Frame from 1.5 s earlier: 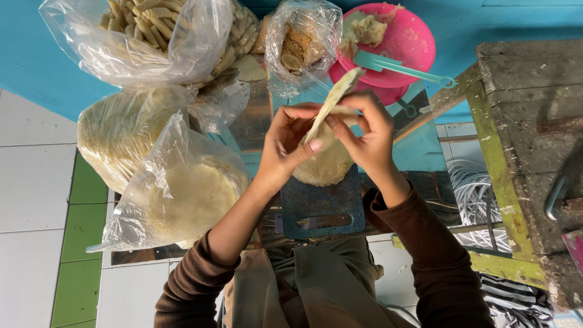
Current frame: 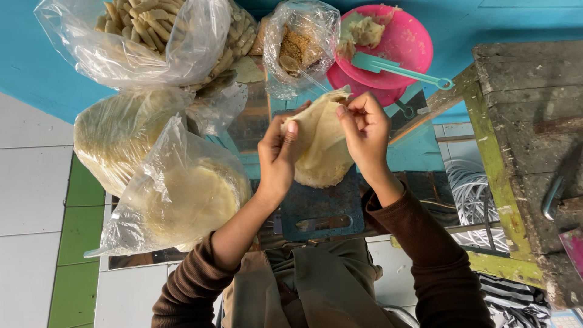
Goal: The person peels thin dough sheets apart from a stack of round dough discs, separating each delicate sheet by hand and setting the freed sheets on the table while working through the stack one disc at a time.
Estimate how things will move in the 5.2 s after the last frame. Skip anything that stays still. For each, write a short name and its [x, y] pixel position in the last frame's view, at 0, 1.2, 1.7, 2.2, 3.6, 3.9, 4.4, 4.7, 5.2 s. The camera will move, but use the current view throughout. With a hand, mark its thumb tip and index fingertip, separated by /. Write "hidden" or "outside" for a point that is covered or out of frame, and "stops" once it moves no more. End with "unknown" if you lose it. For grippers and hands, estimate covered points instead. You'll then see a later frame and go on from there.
stack of round dough sheets: [317, 130] [307, 125] [302, 114] [289, 111] [244, 97] [252, 86] [252, 76] [257, 83] [246, 77]
single thin round dough sheet: [328, 130] [324, 141] [320, 135] [320, 120] [308, 156] [313, 159] [308, 156] stops
left hand: [293, 126]/[305, 120] [293, 121]/[307, 117] [309, 145]/[302, 111] [259, 112]/[284, 97] [212, 103]/[228, 82] [220, 88]/[239, 70] [216, 79]/[244, 59] [221, 82]/[257, 63] [201, 76]/[234, 54]
right hand: [337, 106]/[347, 112] [323, 129]/[332, 127] [320, 128]/[331, 126] [335, 115]/[345, 112] [311, 115]/[315, 107] [312, 124]/[313, 98] [294, 142]/[300, 103] [324, 104]/[329, 89] [296, 167]/[286, 136]

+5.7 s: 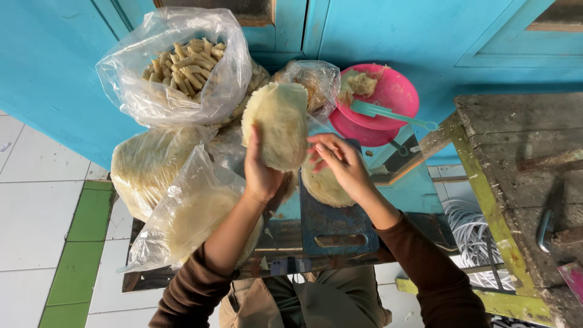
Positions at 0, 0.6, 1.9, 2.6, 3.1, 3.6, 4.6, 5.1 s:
stack of round dough sheets: [276, 126] [309, 148] [315, 154] [328, 158] [308, 164] [312, 157] [330, 158] [343, 164]
left hand: [250, 129]/[277, 115] [267, 140]/[310, 125] [306, 156]/[308, 126] [321, 169]/[325, 137] [311, 179]/[290, 145] [298, 173]/[296, 149] [307, 164]/[315, 136] [337, 192]/[322, 143]
right hand: [320, 149]/[310, 143] [313, 187]/[313, 145] [328, 170]/[330, 163] [335, 166]/[336, 160] [320, 185]/[318, 177] [323, 171]/[321, 167] [329, 174]/[334, 170] [340, 159]/[342, 155]

